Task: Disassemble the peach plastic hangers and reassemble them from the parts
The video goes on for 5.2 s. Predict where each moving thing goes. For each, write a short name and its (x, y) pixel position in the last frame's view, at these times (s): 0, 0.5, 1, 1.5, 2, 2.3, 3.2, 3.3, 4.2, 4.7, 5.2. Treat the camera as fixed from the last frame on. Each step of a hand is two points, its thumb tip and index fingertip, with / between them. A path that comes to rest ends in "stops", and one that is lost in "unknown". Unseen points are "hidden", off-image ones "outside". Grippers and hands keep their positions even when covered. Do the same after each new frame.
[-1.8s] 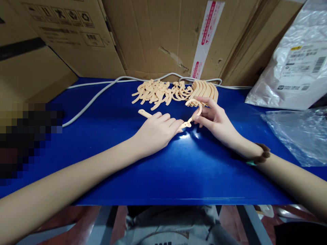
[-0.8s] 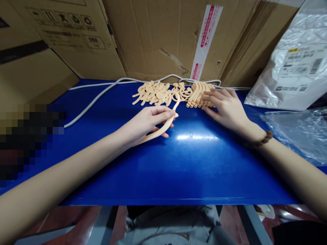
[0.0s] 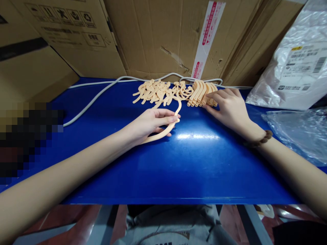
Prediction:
peach plastic hanger with hook: (171, 126) (171, 126) (169, 124) (162, 120) (163, 120) (163, 122) (166, 122) (166, 123) (170, 124) (172, 127) (171, 126)
curved peach hanger arm: (214, 96) (213, 96) (206, 105) (191, 111) (191, 115) (187, 126) (190, 122) (190, 124) (190, 127) (191, 127) (190, 129)
left hand: (180, 119)/(180, 119) (180, 120)/(180, 119) (177, 114)/(177, 114) (174, 112)/(170, 111) (174, 110)/(172, 112) (175, 114)/(173, 114) (177, 115)/(177, 114) (178, 116)/(179, 116) (179, 117)/(182, 117) (180, 122)/(184, 123) (180, 122)/(181, 125)
right hand: (205, 105)/(204, 98) (206, 103)/(204, 100) (227, 85)/(225, 88) (208, 106)/(206, 105) (209, 116)/(201, 118) (192, 125)/(189, 121) (190, 126)/(191, 123) (189, 128)/(188, 124) (187, 130)/(186, 125) (189, 129)/(186, 123) (188, 131)/(182, 122)

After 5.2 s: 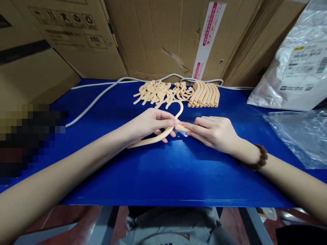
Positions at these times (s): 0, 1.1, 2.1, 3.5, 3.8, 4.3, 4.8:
peach plastic hanger with hook: (171, 127) (172, 125) (177, 125) (191, 131) stops
curved peach hanger arm: (190, 130) (190, 129) (195, 121) (188, 105) (187, 112) (189, 115) (189, 115)
left hand: (180, 123)/(181, 126) (179, 119)/(185, 121) (180, 130)/(171, 130) (180, 136)/(177, 131) (179, 131)/(177, 129) stops
right hand: (188, 132)/(182, 123) (188, 132)/(183, 128) (189, 129)/(191, 113) (199, 119)/(196, 119) (202, 119)/(196, 115) (198, 117)/(193, 115) (199, 118)/(194, 115)

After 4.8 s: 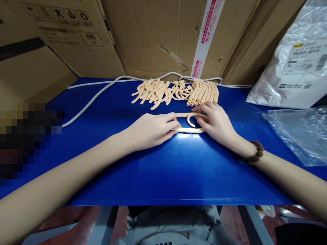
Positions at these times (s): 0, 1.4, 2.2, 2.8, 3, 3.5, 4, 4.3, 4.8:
curved peach hanger arm: (188, 114) (191, 112) (196, 106) (193, 106) (193, 106) (196, 105) (194, 111) (194, 113) (194, 110)
small peach hanger end clip: (157, 103) (155, 102) (170, 121) (171, 128) (172, 132) (167, 128) (169, 121) (172, 125) (170, 129)
left hand: (176, 130)/(177, 128) (154, 104)/(153, 104) (161, 114)/(157, 115) (178, 142)/(162, 124) (181, 140)/(170, 129) (174, 130)/(160, 127) (172, 121)/(161, 126) (175, 127)/(167, 129) (177, 133)/(168, 132)
right hand: (198, 117)/(193, 114) (183, 133)/(185, 131) (185, 130)/(186, 127) (183, 132)/(186, 129) (183, 133)/(186, 129) (186, 129)/(186, 126) (186, 129)/(190, 131) (186, 131)/(188, 132) (184, 133)/(183, 130)

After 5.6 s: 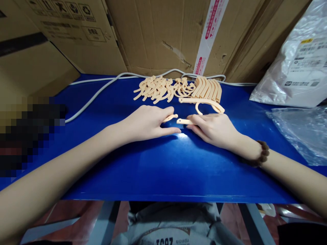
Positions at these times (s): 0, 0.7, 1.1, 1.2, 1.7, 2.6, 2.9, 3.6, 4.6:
curved peach hanger arm: (200, 101) (203, 98) (203, 98) (203, 99) (203, 99) (197, 106) (196, 109) (199, 103) (199, 104)
small peach hanger end clip: (170, 118) (175, 114) (176, 117) (177, 117) (174, 120) (178, 124) (178, 125) (175, 126) (174, 127)
left hand: (179, 130)/(164, 124) (178, 115)/(169, 122) (178, 117)/(169, 126) (178, 116)/(169, 126) (181, 127)/(168, 127) (181, 125)/(167, 123) (181, 126)/(167, 125) (175, 127)/(167, 125) (175, 127)/(166, 126)
right hand: (188, 125)/(189, 121) (189, 125)/(187, 119) (189, 125)/(186, 119) (189, 125)/(187, 120) (189, 126)/(186, 119) (189, 128)/(188, 126) (189, 129)/(187, 129) (187, 130)/(186, 125) (187, 130)/(187, 126)

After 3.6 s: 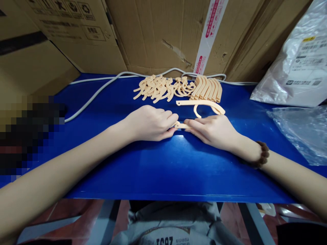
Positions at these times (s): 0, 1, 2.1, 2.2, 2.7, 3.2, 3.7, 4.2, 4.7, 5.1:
peach plastic hanger with hook: (193, 122) (193, 123) (190, 123) (189, 124) (188, 124) (189, 123) (188, 121) (187, 126) stops
curved peach hanger arm: (199, 102) (199, 103) (193, 100) (191, 98) (190, 99) (191, 100) (187, 107) (188, 99) (193, 96) (193, 96)
small peach hanger end clip: (175, 125) (174, 126) (172, 131) (171, 132) (171, 132) (170, 126) (164, 122) (140, 97) (153, 94) (154, 106)
left hand: (175, 126)/(167, 124) (175, 126)/(166, 126) (173, 131)/(166, 129) (172, 131)/(166, 130) (175, 133)/(166, 130) (174, 127)/(165, 125) (172, 123)/(161, 124) (158, 118)/(162, 119) (161, 106)/(172, 104) (163, 106)/(164, 92)
right hand: (186, 129)/(186, 124) (187, 129)/(187, 126) (186, 130)/(185, 125) (186, 129)/(185, 125) (186, 129)/(184, 125) (189, 123)/(190, 117) (197, 112)/(193, 113) (197, 114)/(190, 108) (197, 114)/(193, 106) (197, 114)/(193, 107)

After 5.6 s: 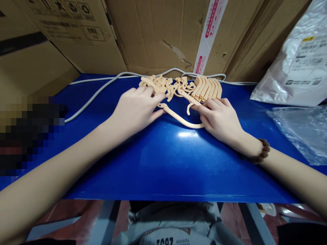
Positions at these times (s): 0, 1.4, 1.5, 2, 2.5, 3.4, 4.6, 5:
peach plastic hanger with hook: (189, 123) (191, 126) (191, 126) (191, 126) (192, 125) (184, 126) (172, 126) (169, 120)
curved peach hanger arm: (191, 99) (200, 95) (198, 96) (198, 95) (199, 95) (187, 107) (179, 137) (173, 132)
small peach hanger end clip: (158, 103) (184, 111) (183, 110) (183, 110) (188, 119) (178, 113) (182, 119) (177, 116)
left hand: (163, 108)/(162, 98) (182, 129)/(181, 121) (181, 129)/(180, 120) (182, 130)/(179, 122) (182, 129)/(182, 125) (173, 117)/(175, 104) (176, 124)/(177, 123) (169, 117)/(166, 119)
right hand: (200, 113)/(192, 109) (199, 110)/(196, 105) (198, 111)/(195, 106) (197, 111)/(195, 105) (200, 110)/(196, 105) (193, 119)/(189, 118) (184, 138)/(182, 130) (186, 132)/(187, 127)

